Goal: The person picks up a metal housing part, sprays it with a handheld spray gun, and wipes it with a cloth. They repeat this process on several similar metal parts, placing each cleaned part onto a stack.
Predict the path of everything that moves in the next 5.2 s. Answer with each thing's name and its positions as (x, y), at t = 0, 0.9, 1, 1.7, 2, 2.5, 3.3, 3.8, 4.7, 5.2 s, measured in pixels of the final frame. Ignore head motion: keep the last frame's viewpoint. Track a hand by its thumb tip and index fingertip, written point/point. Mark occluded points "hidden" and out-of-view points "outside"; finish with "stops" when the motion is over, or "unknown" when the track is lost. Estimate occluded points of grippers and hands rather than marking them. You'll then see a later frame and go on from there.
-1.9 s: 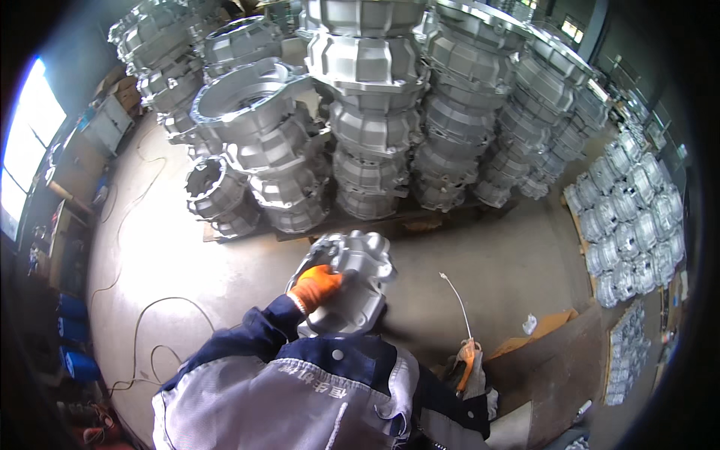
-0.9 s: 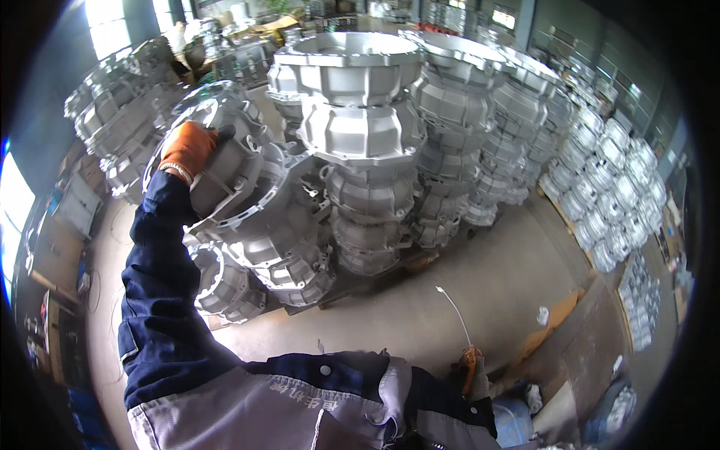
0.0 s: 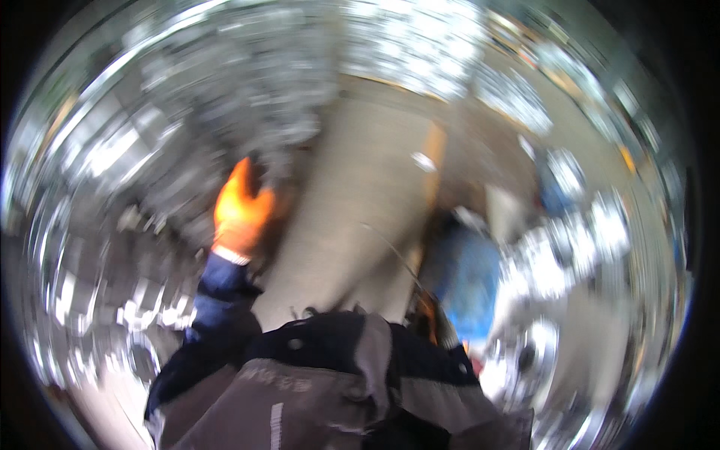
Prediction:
silver ribbed metal housing: hidden (546, 356) (546, 356) (527, 355) (531, 359) (500, 302) (484, 299) (486, 299) (482, 301) (483, 307)
orange spray gun with long metal nozzle: (428, 312) (417, 405) (412, 406) (373, 378) (386, 389) (434, 417) (443, 413) (488, 382) (412, 380) (413, 376)
left hand: (264, 191)/(248, 161) (518, 329)/(542, 317) (520, 334)/(542, 324) (498, 351)/(502, 348) (528, 348)/(533, 348) (453, 290)/(457, 286) (440, 297)/(443, 297) (434, 274)/(448, 275) (435, 294)/(436, 283) (434, 301)/(438, 287)
right hand: (436, 298)/(415, 299) (419, 410)/(419, 400) (412, 411)/(413, 400) (371, 380)/(375, 373) (386, 390)/(389, 384) (432, 419)/(433, 406) (449, 422)/(440, 403) (493, 384)/(472, 374) (417, 392)/(419, 380) (421, 387)/(422, 375)

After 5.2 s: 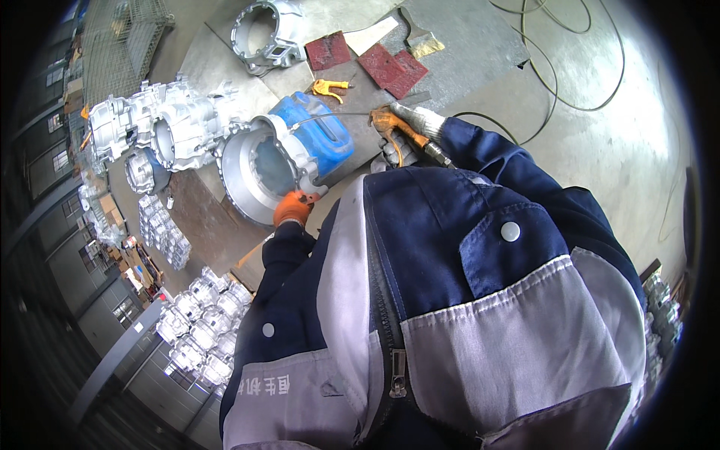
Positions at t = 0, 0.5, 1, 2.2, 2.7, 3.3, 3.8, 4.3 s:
orange spray gun with long metal nozzle: (390, 124) (391, 123) (391, 123) (418, 110) (410, 125) (405, 125) (401, 121) (410, 125)
left hand: (317, 195)/(306, 199) (316, 197)/(307, 197) (316, 197)/(306, 198) (312, 178)/(307, 179) (313, 181)/(304, 177) unknown
right hand: (391, 102)/(381, 116) (402, 102)/(392, 119) (394, 105)/(385, 120) (422, 89)/(411, 104) (408, 101)/(399, 116) (408, 100)/(400, 116) (402, 100)/(394, 115) (411, 104)/(403, 123)

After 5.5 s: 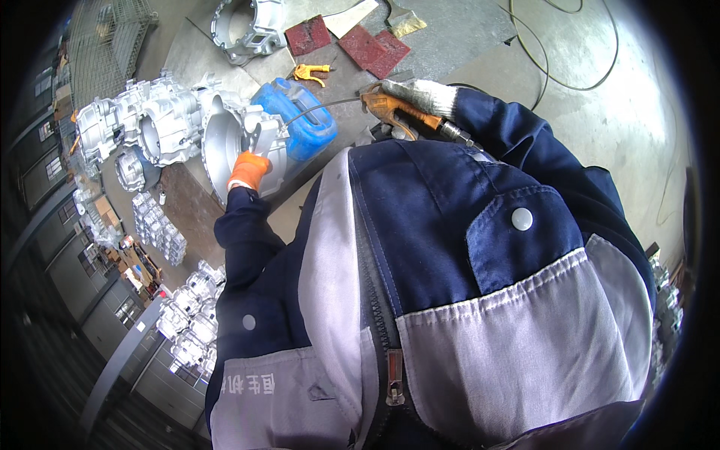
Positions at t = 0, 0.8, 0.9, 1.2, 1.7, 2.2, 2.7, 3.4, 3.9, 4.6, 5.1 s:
silver ribbed metal housing: (242, 147) (245, 151) (246, 151) (249, 155) (249, 155) (254, 155) (254, 157) (271, 130) (261, 145) (205, 177) (205, 194)
orange spray gun with long metal nozzle: (382, 106) (385, 104) (386, 103) (387, 104) (382, 104) (355, 82) (351, 72) (375, 80) (379, 57) (248, 56) (217, 119)
left hand: (260, 169)/(262, 168) (272, 180)/(271, 178) (278, 178)/(277, 174) (286, 175)/(278, 169) (285, 176)/(278, 170) (298, 173)/(292, 167) (247, 196)/(238, 190) (236, 139)/(226, 137) (228, 172)/(222, 178) (197, 169)/(194, 181) (201, 174)/(203, 185)
right hand: (381, 83)/(375, 103) (387, 84)/(379, 98) (388, 84)/(382, 98) (385, 84)/(385, 101) (379, 84)/(378, 100) (353, 63)/(350, 82) (350, 52)/(340, 69) (383, 88)/(370, 87) (388, 59)/(380, 61) (236, 33)/(262, 60) (208, 120)/(251, 120)

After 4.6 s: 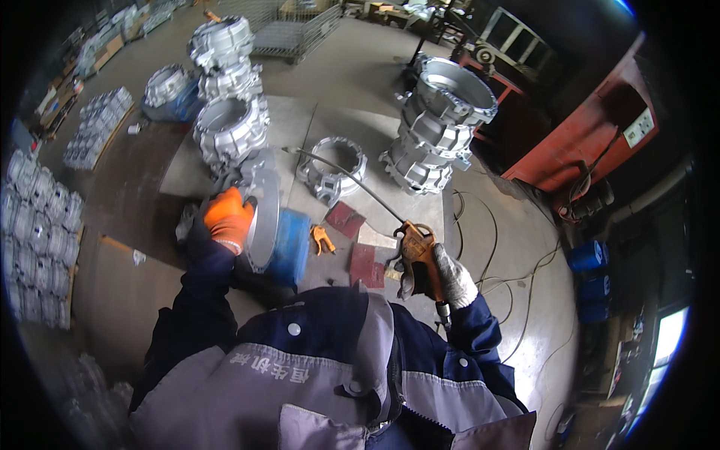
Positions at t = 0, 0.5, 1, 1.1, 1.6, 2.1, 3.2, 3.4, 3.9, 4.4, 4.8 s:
silver ribbed metal housing: (245, 210) (240, 221) (240, 213) (238, 213) (237, 214) (245, 214) (228, 215) (236, 216) (236, 215) (232, 218) (230, 218)
orange spray gun with long metal nozzle: (419, 246) (376, 241) (364, 233) (372, 231) (394, 284) (370, 249) (343, 282) (333, 252) (318, 245) (314, 254) (307, 246)
left hand: (251, 201)/(235, 199) (262, 212)/(248, 215) (255, 202)/(243, 203) (251, 195)/(237, 195) (231, 195)/(214, 194) (218, 196)/(206, 194) (204, 201)/(192, 200) (208, 201)/(197, 197) (207, 194)/(195, 189) (206, 199)/(193, 198) (205, 189)/(193, 193)
right hand: (442, 246)/(408, 248) (391, 244)/(375, 258) (382, 236)/(367, 252) (394, 237)/(371, 252) (403, 275)/(384, 285) (384, 249)/(365, 248) (358, 270)/(331, 280) (352, 251)/(330, 253) (330, 239)/(311, 243) (320, 248)/(306, 255) (312, 242)/(300, 252)

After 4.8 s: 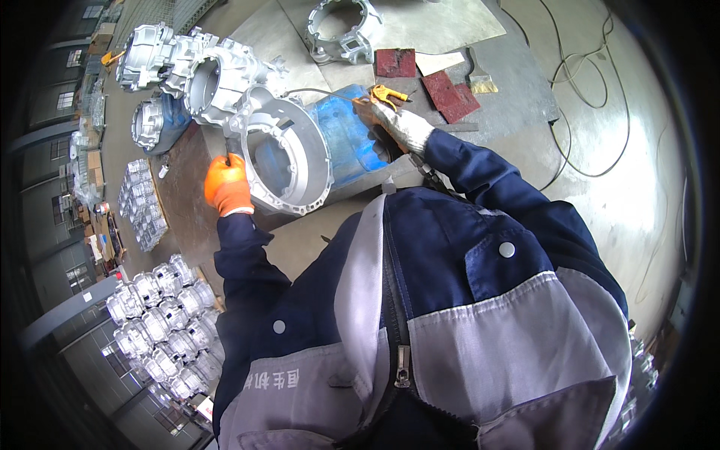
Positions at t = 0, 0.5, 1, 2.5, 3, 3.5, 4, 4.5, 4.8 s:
orange spray gun with long metal nozzle: (371, 115) (383, 119) (394, 134) (421, 212) (420, 219) (424, 229) (414, 227) (377, 193) (360, 147)
left hand: (234, 153)/(229, 166) (232, 153)/(228, 168) (231, 151)/(226, 166) (230, 138)/(224, 151) (230, 139)/(223, 148) (229, 139)/(223, 149) (221, 141)/(220, 150) (220, 143)/(220, 154) (222, 149)/(223, 161)
right hand: (372, 108)/(369, 126) (384, 112)/(382, 135) (392, 119)/(385, 141) (425, 200)/(412, 212) (427, 209)/(413, 223) (433, 217)/(416, 227) (427, 223)/(417, 228) (386, 199)/(386, 217) (355, 152)/(374, 174)

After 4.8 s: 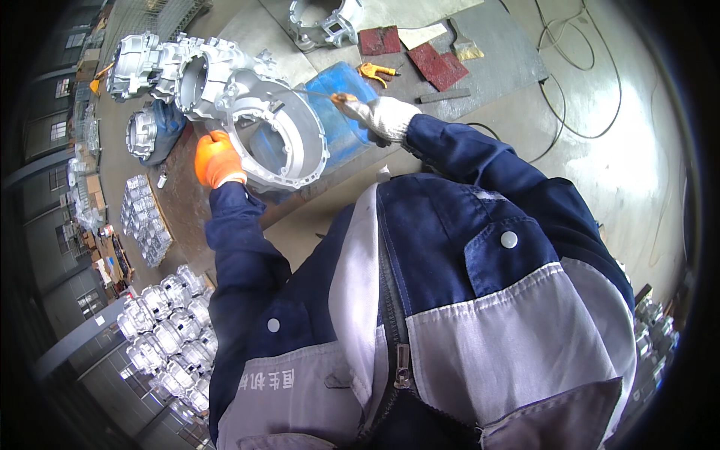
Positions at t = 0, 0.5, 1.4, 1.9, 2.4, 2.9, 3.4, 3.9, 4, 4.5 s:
orange spray gun with long metal nozzle: (351, 107) (386, 87) (395, 89) (394, 87) (394, 86) (394, 89) (392, 87) (388, 79) (392, 83) (392, 91)
left hand: (214, 130)/(216, 144) (222, 134)/(207, 129) (225, 141)/(219, 125) stops
right hand: (346, 110)/(369, 135) (391, 72)/(377, 95) (397, 75)/(383, 88) (395, 72)/(381, 88) (400, 67)/(383, 84) (401, 70)/(383, 89) (398, 68)/(381, 86) (391, 60)/(374, 78) (394, 65)/(378, 83) (396, 70)/(381, 91)

